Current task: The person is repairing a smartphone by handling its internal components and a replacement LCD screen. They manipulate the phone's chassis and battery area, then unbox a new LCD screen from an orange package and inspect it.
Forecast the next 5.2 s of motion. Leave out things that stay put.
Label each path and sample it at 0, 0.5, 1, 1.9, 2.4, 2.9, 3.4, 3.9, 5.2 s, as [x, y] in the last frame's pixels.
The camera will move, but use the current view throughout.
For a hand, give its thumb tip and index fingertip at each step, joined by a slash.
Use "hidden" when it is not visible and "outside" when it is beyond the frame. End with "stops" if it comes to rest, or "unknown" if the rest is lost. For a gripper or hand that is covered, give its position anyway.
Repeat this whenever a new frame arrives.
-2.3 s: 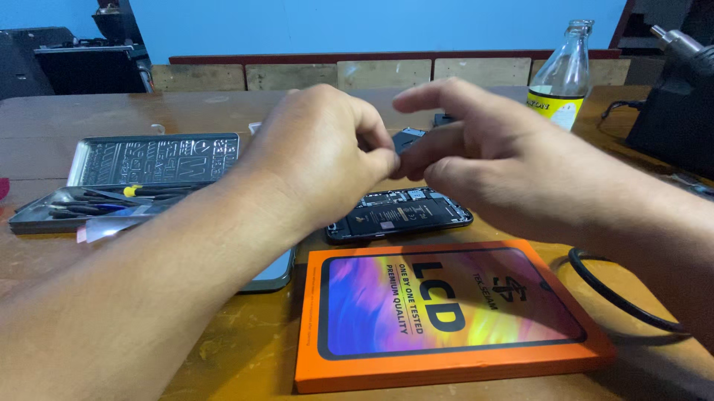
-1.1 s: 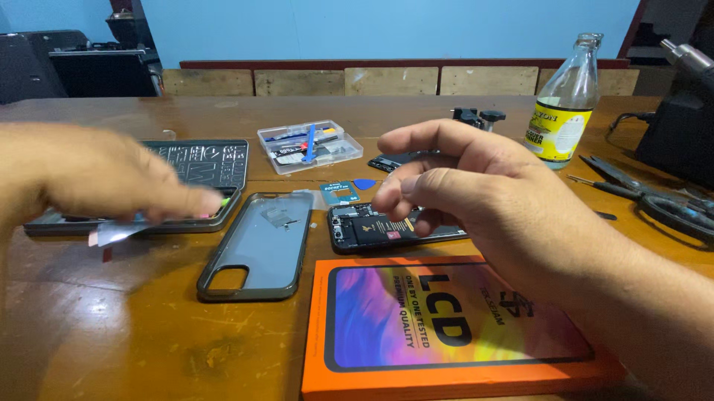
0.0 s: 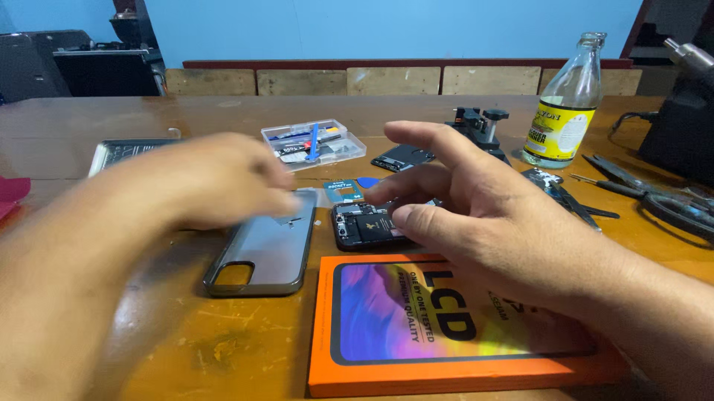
translucent grey phone case: [264, 243] [264, 243] [273, 241] [243, 216] [246, 189] stops
opened smartphone chassis: [377, 225] [377, 225] [377, 225] [377, 225] [399, 223] [396, 213] [410, 216] stops
left hand: [295, 209]/[282, 196] [202, 216]/[185, 212] [245, 222]/[224, 236] [226, 194]/[218, 190] [337, 216]/[307, 193] [359, 235]/[332, 197] [375, 145]/[377, 163] [395, 149]/[394, 179] [416, 156]/[385, 206]
right hand: [400, 210]/[384, 134] [401, 207]/[379, 148] [396, 222]/[367, 167] [398, 225]/[369, 189] [430, 222]/[433, 190] [432, 230]/[436, 202] [446, 149]/[430, 118] [420, 189]/[420, 87] [414, 194]/[405, 113]

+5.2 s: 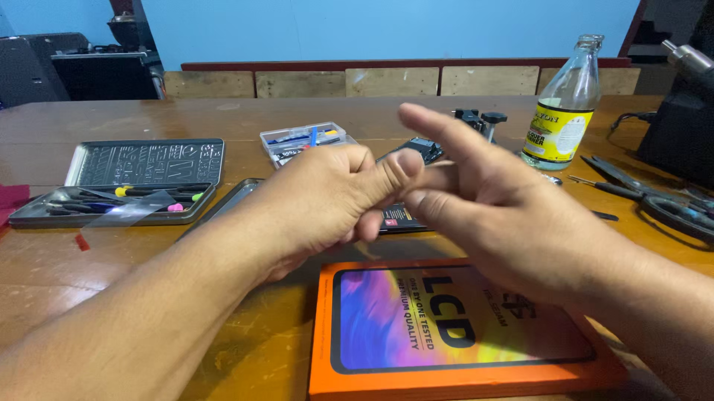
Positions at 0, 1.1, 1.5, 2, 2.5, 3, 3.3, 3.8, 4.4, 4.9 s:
left hand: [415, 160]/[384, 209] [418, 160]/[386, 206] [391, 165]/[382, 203] [402, 165]/[385, 213] [405, 162]/[393, 207] [403, 158]/[400, 204] [409, 162]/[405, 209] [390, 168]/[402, 202] [405, 160]/[399, 207] [388, 163]/[412, 201]
right hand: [413, 198]/[404, 117] [413, 199]/[396, 133] [423, 190]/[400, 128] [409, 193]/[394, 148] [409, 180]/[385, 140] [397, 200]/[360, 151] [404, 197]/[373, 143] [423, 182]/[387, 139] [419, 173]/[383, 141] [432, 166]/[389, 139]

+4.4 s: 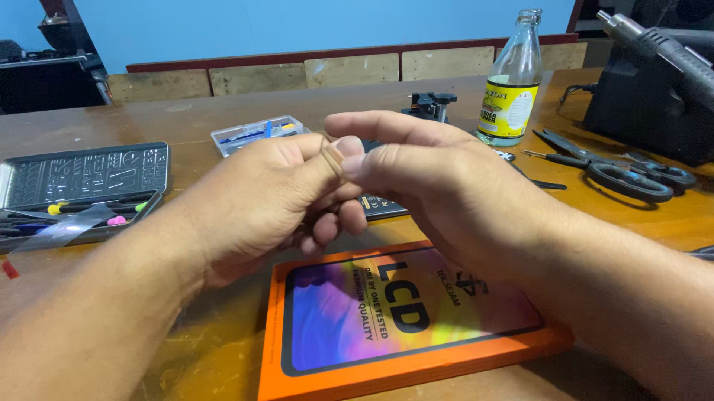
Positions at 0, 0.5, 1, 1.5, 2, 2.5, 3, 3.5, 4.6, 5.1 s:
opened smartphone chassis: [379, 206] [379, 206] [379, 206] [379, 206] [379, 206] [379, 206] [379, 206] [379, 206] [379, 206] [334, 208]
left hand: [351, 147]/[351, 197] [332, 151]/[362, 189] [357, 147]/[350, 201] [325, 161]/[339, 194] [232, 180]/[237, 185] [276, 147]/[277, 168] [318, 160]/[325, 191] [325, 168]/[332, 188] [245, 220]/[247, 209] [246, 189]/[238, 194]
right hand: [360, 159]/[328, 129] [373, 150]/[334, 126] [342, 180]/[317, 129] [386, 141]/[343, 117] [396, 119]/[354, 129] [382, 164]/[354, 100] [349, 182]/[326, 91] [352, 175]/[334, 108] [412, 182]/[404, 169] [365, 210]/[361, 211]

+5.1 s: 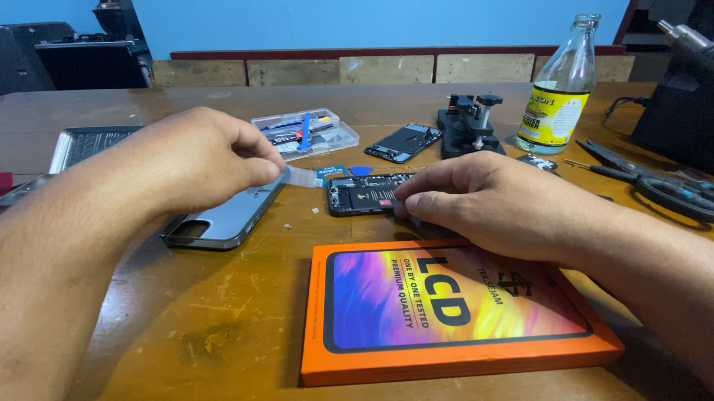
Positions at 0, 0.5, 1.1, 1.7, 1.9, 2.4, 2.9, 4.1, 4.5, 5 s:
opened smartphone chassis: [377, 194] [375, 189] [396, 191] stops
left hand: [286, 172]/[277, 177] [330, 191]/[323, 193] [376, 176]/[357, 205] [375, 167]/[382, 180] [393, 168]/[392, 189] [380, 119]/[351, 182] [392, 121]/[394, 132] [473, 211]/[489, 177] [473, 212]/[498, 175] [474, 221]/[479, 194]
right hand: [402, 202]/[395, 203] [396, 209]/[389, 200] [401, 226]/[384, 238] [462, 127]/[445, 112] [457, 89]/[441, 104] [471, 86]/[425, 103] [516, 81]/[436, 92] [549, 86]/[452, 79] [552, 94]/[456, 86] [542, 83]/[447, 88]

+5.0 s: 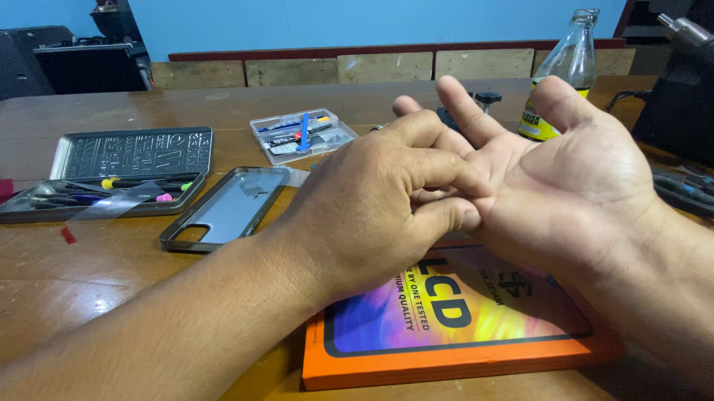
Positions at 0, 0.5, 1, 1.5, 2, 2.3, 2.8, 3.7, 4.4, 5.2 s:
left hand: [473, 220]/[477, 193] [449, 191]/[427, 179] [459, 201]/[468, 183] [349, 109]/[347, 132] [349, 151]/[324, 167] [371, 99]/[373, 96] [388, 131]/[373, 152] [389, 138]/[384, 135] [360, 99]/[364, 131] [385, 142]/[383, 136]
right hand: [539, 79]/[443, 86] [540, 79]/[452, 75] [535, 81]/[446, 82] [536, 83]/[445, 69] [536, 59]/[407, 71] [520, 50]/[385, 83] [485, 53]/[371, 133] [482, 98]/[375, 135] [470, 111]/[389, 126] [478, 117]/[368, 140]

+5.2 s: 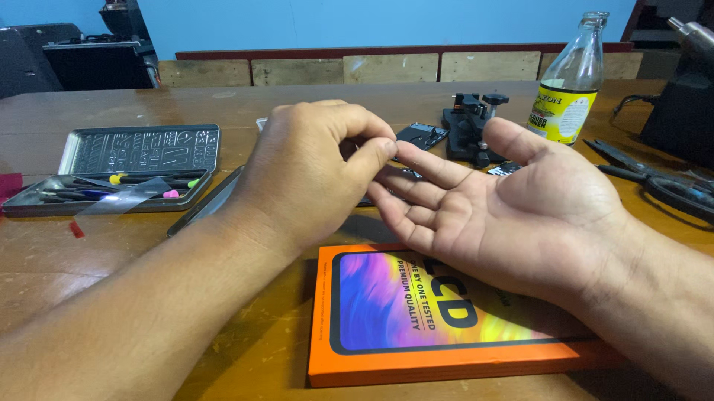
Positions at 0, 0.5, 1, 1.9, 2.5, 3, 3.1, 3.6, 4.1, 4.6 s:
left hand: [391, 143]/[388, 137] [384, 156]/[372, 164] [329, 130]/[316, 165] [406, 177]/[382, 163] [403, 176]/[397, 170] [398, 156]/[401, 164] [411, 143]/[398, 161] [404, 159]/[407, 159] [402, 184]/[405, 185] [403, 172]/[401, 180]
right hand: [483, 120]/[374, 141] [471, 112]/[364, 149] [494, 116]/[397, 126] [476, 111]/[358, 168] [483, 106]/[356, 173] [488, 99]/[358, 166] [496, 96]/[368, 152] [499, 96]/[367, 174] [487, 90]/[354, 182] [480, 84]/[349, 164]

